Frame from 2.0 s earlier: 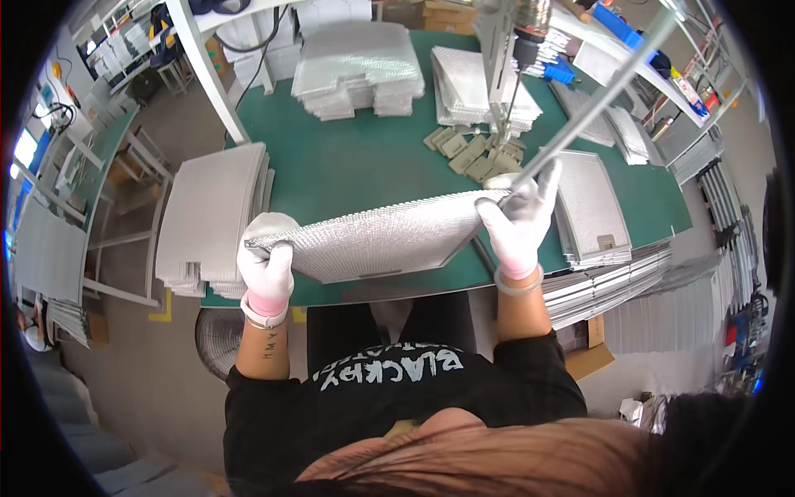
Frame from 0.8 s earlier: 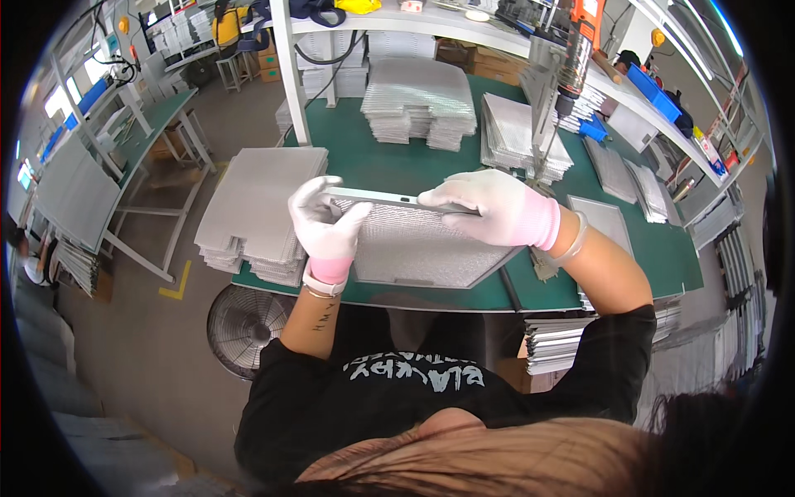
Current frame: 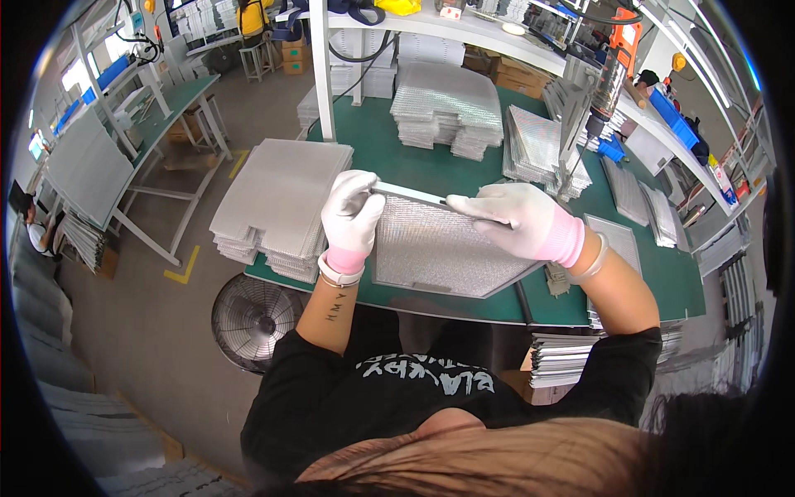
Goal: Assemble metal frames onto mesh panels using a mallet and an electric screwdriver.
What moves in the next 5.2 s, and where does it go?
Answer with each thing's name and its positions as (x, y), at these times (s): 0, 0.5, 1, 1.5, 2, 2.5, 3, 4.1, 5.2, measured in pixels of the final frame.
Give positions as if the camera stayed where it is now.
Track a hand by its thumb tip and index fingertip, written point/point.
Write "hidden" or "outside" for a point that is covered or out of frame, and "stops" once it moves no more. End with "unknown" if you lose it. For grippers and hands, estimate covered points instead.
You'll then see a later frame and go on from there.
metal-framed mesh filter panel: (441, 246) (438, 247) (441, 257) (441, 256) (448, 228) (428, 209) (442, 215) stops
mallet with yellow-green tip and black handle: (519, 288) (519, 288) (519, 288) (519, 288) (519, 288) (536, 277) (656, 241) (661, 256) (526, 274)
orange electric screwdriver with grey screw feeder: (610, 81) (610, 81) (610, 81) (610, 81) (610, 81) (610, 81) (610, 81) (610, 81) (612, 104)
left hand: (383, 199)/(372, 177) (386, 207)/(375, 186) (381, 204)/(372, 184) (381, 208)/(371, 190) (370, 175)/(367, 154) (513, 257)/(539, 240) (527, 235)/(535, 192) (519, 244)/(530, 202) (529, 233)/(520, 229)
right hand: (486, 224)/(453, 198) (482, 226)/(456, 202) (417, 206)/(423, 194) (396, 213)/(409, 199) (571, 228)/(573, 212) (534, 301)/(537, 295) (618, 302)/(638, 264) (601, 306)/(618, 271) (615, 59)/(629, 39)

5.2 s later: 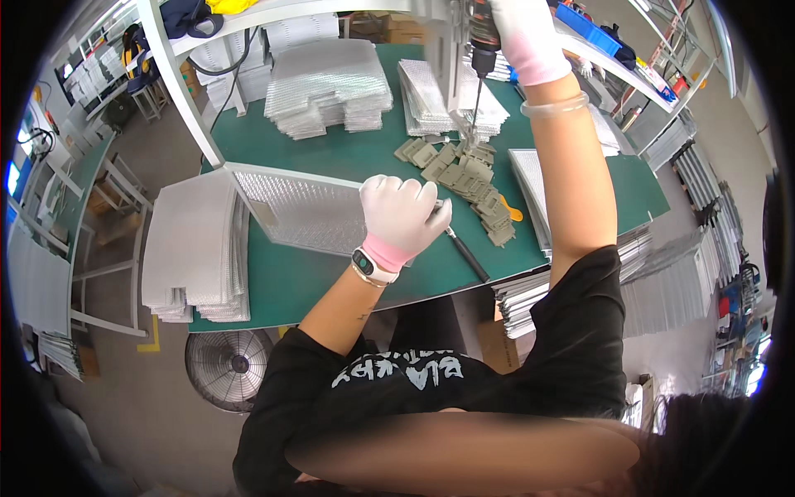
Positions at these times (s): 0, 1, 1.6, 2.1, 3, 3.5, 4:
metal-framed mesh filter panel: (329, 214) (324, 209) (323, 213) (343, 273) (401, 328) (401, 330) (395, 322)
orange electric screwdriver with grey screw feeder: (486, 25) (443, 78) (461, 91) (522, 85) (457, 149) (453, 150) (530, 45)
left hand: (438, 201)/(426, 201) (437, 208)/(436, 197) (440, 204)/(436, 196) (356, 357)/(346, 354) (392, 317)/(377, 311) (390, 321)/(376, 313) (386, 306)/(373, 291)
right hand: outside (447, 44)/(395, 22) (460, 62)/(410, 34) (556, 23)/(532, 9) (458, 125)/(424, 81) (460, 117)/(424, 88) (524, 40)/(561, 0)

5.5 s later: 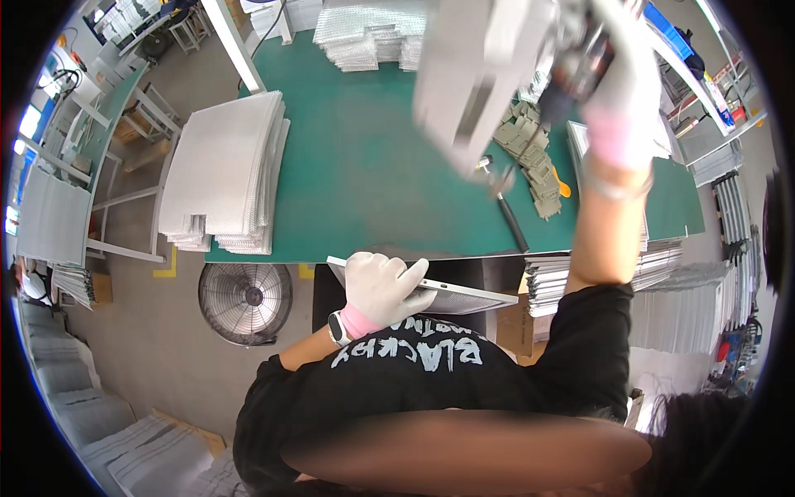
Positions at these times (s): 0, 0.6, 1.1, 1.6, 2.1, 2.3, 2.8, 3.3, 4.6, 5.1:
metal-framed mesh filter panel: (437, 298) (444, 295) (447, 297) (447, 300) (413, 256) (399, 214) (444, 262) (625, 187) (611, 182) (611, 182)
orange electric screwdriver with grey screw feeder: (590, 56) (529, 125) (516, 161) (521, 172) (607, 16) outside outside stops
fine notched mesh sheet: (219, 164) (219, 164) (219, 164) (219, 164) (219, 164) (219, 164) (219, 164) (219, 164) (221, 159) (219, 111)
shiny notched mesh sheet: (373, 17) (373, 17) (373, 17) (373, 17) (373, 17) (373, 17) (373, 17) (373, 17) (373, 17) outside
left hand: (429, 285)/(418, 269) (434, 279)/(433, 263) (434, 284)/(435, 264) (438, 285)/(435, 271) (416, 219)/(404, 205) (410, 142)/(392, 139) (451, 214)/(447, 190) (256, 210)/(218, 192) (257, 208)/(242, 187) (237, 182)/(237, 168)
right hand: (575, 13)/outside (502, 129)/(513, 51) (476, 188)/(479, 122) (473, 208)/(479, 153) outside unknown

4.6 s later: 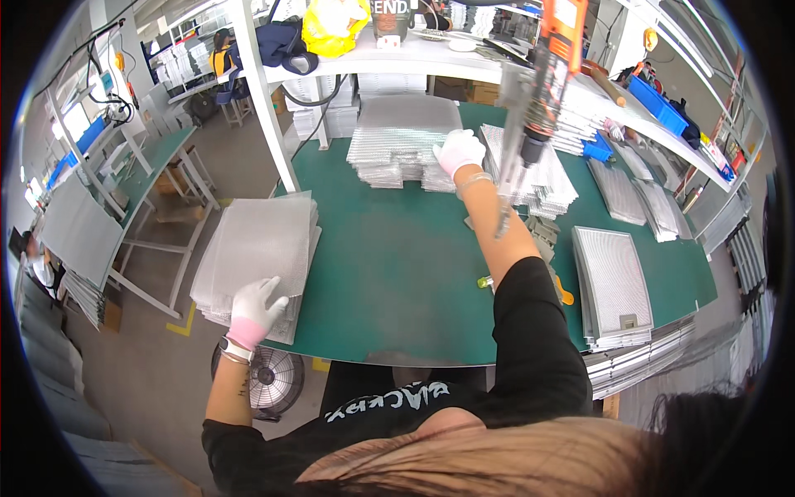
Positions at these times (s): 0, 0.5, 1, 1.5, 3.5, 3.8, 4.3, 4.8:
fine notched mesh sheet: (258, 251) (267, 219) (399, 299) (398, 300) hidden hidden hidden hidden
shiny notched mesh sheet: (405, 127) (405, 125) (411, 117) (407, 120) (398, 294) (401, 294) (404, 285) (404, 285)
coarse notched mesh sheet: (532, 168) (532, 168) (532, 168) (532, 168) (532, 168) (532, 168) (513, 160) (513, 155)
left hand: (286, 301)/(274, 280) (277, 282)/(278, 271) (425, 346)/(420, 315) (412, 335)/(405, 306) (365, 316)/(339, 288) (366, 315)/(338, 286) (365, 310)/(355, 284) (362, 300)/(351, 286)
right hand: (433, 146)/(461, 139) (436, 146)/(455, 132) (435, 149)/(455, 122) (449, 111)/(470, 90) (437, 335)/(457, 309) (438, 336)/(455, 312) (509, 186)/(529, 183) (517, 170)/(536, 171)

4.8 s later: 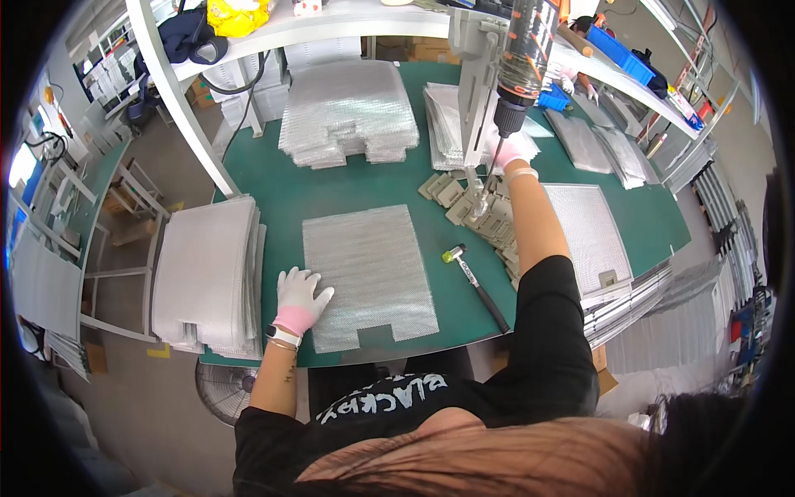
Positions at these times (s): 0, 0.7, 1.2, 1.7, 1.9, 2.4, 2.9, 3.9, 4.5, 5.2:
coarse notched mesh sheet: (478, 114) (332, 233) (373, 274) (372, 276) (371, 276) (378, 301) (376, 299) (377, 300) (392, 301) (396, 317)
olive-grey plastic latch: hidden hidden hidden hidden hidden (494, 205) (398, 379) (397, 365) (421, 363) (430, 370)
left hand: (330, 291)/(316, 276) (350, 270)/(339, 245) (349, 310)/(320, 276) (348, 314)/(321, 282) (346, 312)/(320, 278) (358, 339)/(350, 307) (364, 358)/(377, 359) (384, 362)/(394, 367) (415, 337)/(419, 299) (425, 356)/(425, 324)
right hand: (482, 129)/(503, 128) (416, 300)/(436, 260) (428, 305)/(448, 263) (423, 305)/(435, 273) (427, 300)/(434, 276) (477, 219)/(494, 197) (404, 374)/(395, 372) (421, 350)/(416, 355) (433, 354)/(420, 359) (437, 352)/(428, 357)

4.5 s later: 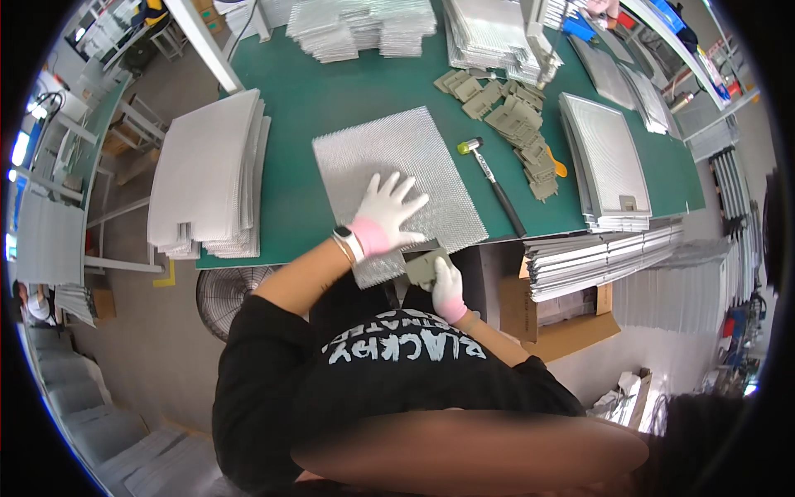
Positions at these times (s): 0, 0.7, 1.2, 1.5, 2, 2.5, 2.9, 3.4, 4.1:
coarse notched mesh sheet: (395, 189) (397, 209) (397, 207) (398, 207) (396, 210) (396, 208) (398, 206) (397, 168) (397, 168)
olive-grey plastic latch: (426, 266) (435, 275) (432, 277) (431, 276) (428, 277) (427, 278) (430, 270) (400, 224) (400, 224)
long aluminium frame strip: hidden hidden hidden hidden hidden hidden hidden (605, 250) (394, 285)
left hand: (420, 237)/(424, 195) (430, 258)/(431, 221) (430, 257)/(430, 222) (431, 256)/(429, 223) (431, 253)/(427, 222) (435, 252)/(425, 222) (430, 244)/(426, 217) (435, 298)/(448, 285) (220, 267)/(252, 256)
right hand: (439, 257)/(425, 264) (444, 256)/(433, 262) (445, 256)/(438, 259) (443, 254)/(435, 258) (444, 258)/(431, 264) (441, 259)/(429, 263) (437, 250)/(428, 249) (523, 253)/(522, 252) (531, 257)/(516, 245)

